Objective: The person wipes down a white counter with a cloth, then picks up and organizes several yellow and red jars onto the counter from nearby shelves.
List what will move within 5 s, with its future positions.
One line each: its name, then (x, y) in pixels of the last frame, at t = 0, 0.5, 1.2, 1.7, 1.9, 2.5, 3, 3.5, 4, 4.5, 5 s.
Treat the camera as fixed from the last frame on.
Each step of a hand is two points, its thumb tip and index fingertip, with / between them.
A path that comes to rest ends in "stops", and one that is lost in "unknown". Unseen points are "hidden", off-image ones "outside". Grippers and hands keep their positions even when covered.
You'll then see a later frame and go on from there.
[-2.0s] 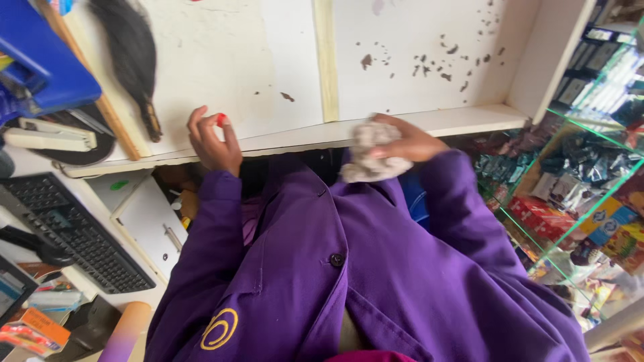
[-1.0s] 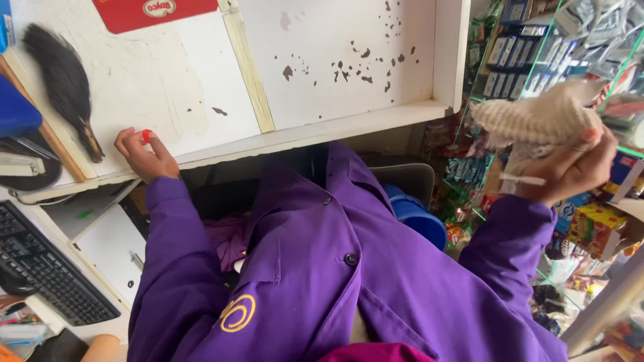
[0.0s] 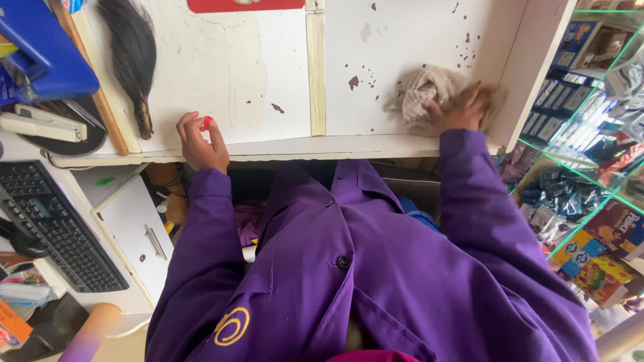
beige knitted cloth: (431, 98) (298, 112) (334, 8) (255, 119) (353, 112) (407, 107) (298, 117) (328, 125) (455, 118) (375, 121) (331, 125)
small red cap: (207, 123) (211, 124) (215, 125) (213, 126) (214, 126) (155, 75) (159, 84) stops
left hand: (210, 121)/(206, 124) (211, 122)/(208, 123) (213, 124)/(208, 123) (209, 125)/(204, 123) (211, 123)/(207, 122) (191, 88)/(157, 66) (283, 124)/(292, 109) (309, 131)/(311, 129) (432, 127)/(432, 131) (349, 128)/(358, 114) (310, 134)/(309, 125)
right hand: (419, 105)/(482, 80) (301, 130)/(314, 119) outside (295, 132)/(279, 142) (384, 128)/(379, 131) (430, 100)/(455, 102) (296, 128)/(307, 116) (341, 132)/(341, 118) (474, 127)/(471, 110) (389, 133)/(398, 117) (338, 131)/(343, 114)

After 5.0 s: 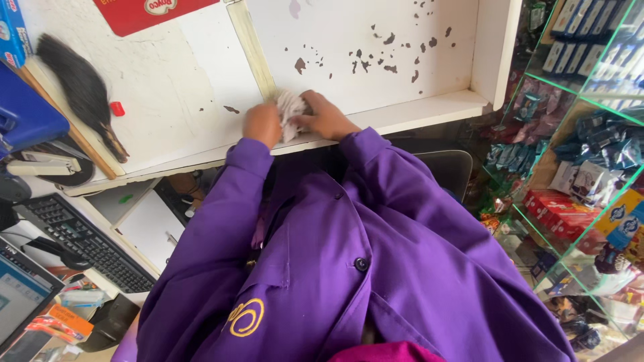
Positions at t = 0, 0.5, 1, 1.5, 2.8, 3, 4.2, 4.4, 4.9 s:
beige knitted cloth: (291, 113) (392, 85) (513, 152) (523, 160) (323, 124) (263, 132) (431, 101) (342, 124) (356, 109)
left hand: (275, 125)/(273, 116) (387, 101)/(385, 91) (485, 150)/(483, 146) (489, 167)/(492, 167) (255, 185)/(227, 144) (192, 180)/(185, 164) (116, 165)/(112, 157) (137, 166)/(129, 159) (205, 142)/(202, 131)
right hand: (292, 119)/(298, 99) (397, 82)/(410, 67) (557, 151)/(552, 162) (581, 166)/(594, 152) (271, 145)/(291, 121) (237, 140)/(238, 129) (429, 103)/(429, 91) (340, 117)/(330, 115) (358, 113)/(360, 106)

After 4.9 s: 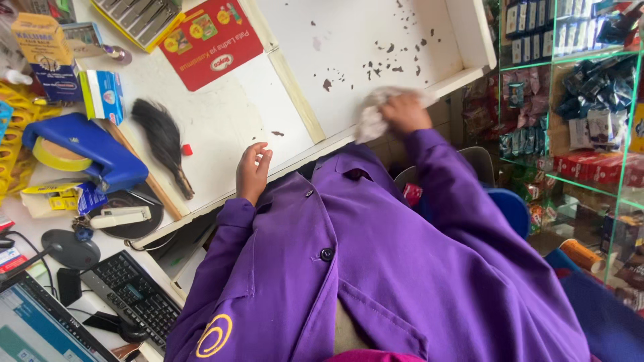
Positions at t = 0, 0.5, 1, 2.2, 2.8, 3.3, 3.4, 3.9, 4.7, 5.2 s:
beige knitted cloth: (380, 113) (541, 43) outside (461, 77) (364, 141) (403, 91) (394, 95) (318, 135) (261, 147) (259, 139)
left hand: (270, 152)/(266, 146) (298, 144)/(294, 142) (304, 144)/(298, 142) (267, 172)/(266, 171) (262, 173)/(258, 173) (252, 155)/(250, 161) (248, 152)/(246, 159) (246, 156)/(245, 161) (250, 158)/(238, 148) (213, 166)/(206, 159)
right hand: (382, 116)/(383, 109) (534, 56)/(568, 37) outside (425, 90)/(456, 70) (358, 146)/(380, 122) (377, 88)/(400, 82) (377, 102)/(397, 86) (303, 143)/(322, 132) (266, 68)/(288, 24) (265, 170)/(244, 144)

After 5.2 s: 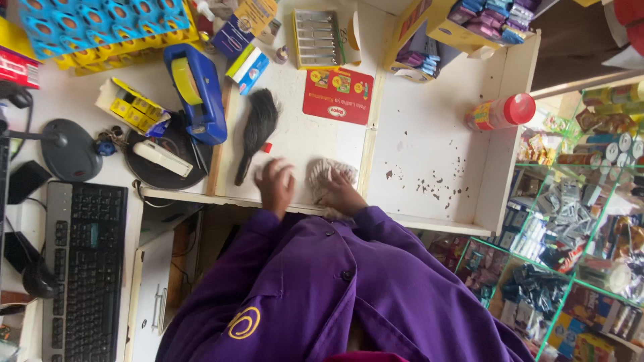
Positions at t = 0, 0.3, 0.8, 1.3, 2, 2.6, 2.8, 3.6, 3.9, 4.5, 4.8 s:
beige knitted cloth: (330, 179) (370, 170) (368, 120) (357, 83) (368, 33) (332, 76) (330, 85) (360, 133) (359, 97) (338, 151) (292, 115)
yellow box of nail clippers: (320, 39) (320, 39) (320, 39) (320, 39) (314, 11) (317, 25) stops
left hand: (291, 175)/(293, 167) (259, 170)/(249, 149) (251, 163)/(247, 150) (253, 163)/(248, 151) (250, 159)/(245, 146) (247, 160)/(243, 147) (246, 161)/(242, 148) (247, 164)/(243, 151) (245, 161)/(243, 150) (241, 168)/(239, 158) (241, 167)/(238, 157)
right hand: (316, 204)/(316, 175) (361, 178)/(369, 152) (359, 134)/(361, 109) (357, 88)/(349, 71) (352, 33)/(368, 15) (324, 99)/(311, 68) (332, 107)/(318, 73) (355, 158)/(345, 130) (350, 111)/(355, 82) (342, 172)/(322, 151) (296, 135)/(273, 110)

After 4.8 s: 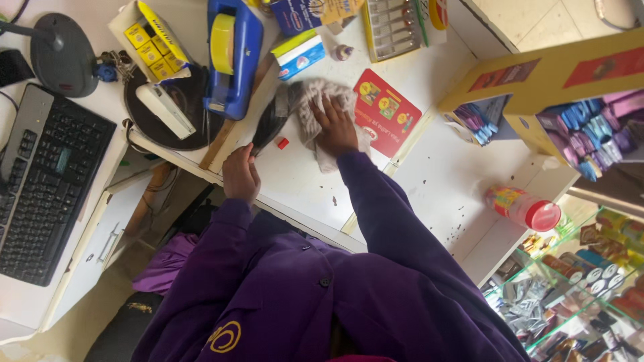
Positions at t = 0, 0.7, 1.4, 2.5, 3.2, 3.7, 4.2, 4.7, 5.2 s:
beige knitted cloth: (327, 119) (394, 186) (391, 195) (358, 139) (382, 154) (279, 155) (427, 205) (325, 196) (334, 191)
black hair brush with wooden handle: (274, 119) (280, 117) (302, 118) (300, 137) (235, 160) (221, 152) (224, 155) (229, 155) (247, 151)
left hand: (252, 157)/(252, 144) (257, 156)/(258, 144) (323, 135)/(313, 93) (284, 158)/(275, 141) (238, 172)/(230, 167) (234, 168)/(225, 161) (234, 173)/(226, 165) (237, 174)/(227, 160) (256, 174)/(235, 154)
right hand: (322, 137)/(309, 104) (379, 190)/(401, 171) (409, 172)/(446, 157) (321, 160)/(348, 120) (358, 155)/(386, 136) (263, 197)/(245, 176) (402, 214)/(430, 191) (299, 205)/(334, 191) (316, 211)/(319, 195)

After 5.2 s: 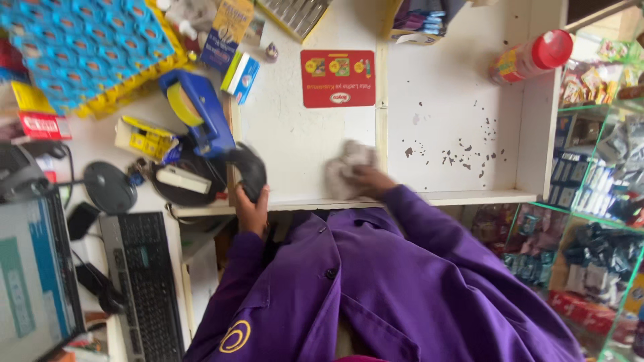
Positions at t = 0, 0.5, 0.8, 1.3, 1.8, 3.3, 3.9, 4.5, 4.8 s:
beige knitted cloth: (352, 169) (456, 178) (369, 181) (423, 209) outside hidden hidden hidden hidden
black hair brush with wooden handle: (251, 173) (281, 130) (284, 149) stops
jar with red lid and yellow-red label: (531, 57) (531, 57) (531, 57) (531, 57) (531, 57) (531, 57) (531, 57) (490, 73) (400, 102)
left hand: (267, 185)/(245, 182) (301, 151)/(289, 124) (360, 173)/(344, 158) (403, 190)/(404, 181) (458, 228)/(456, 228) (352, 195)/(346, 190) (336, 176)/(333, 176) (333, 176)/(328, 179) (332, 175)/(328, 179)
right hand: (348, 194)/(341, 180) (435, 184)/(448, 174) (360, 189)/(365, 181) (462, 223)/(467, 203) outside (466, 217)/(475, 205) (503, 95)/(522, 71) (485, 78)/(505, 45) (392, 117)/(402, 80)

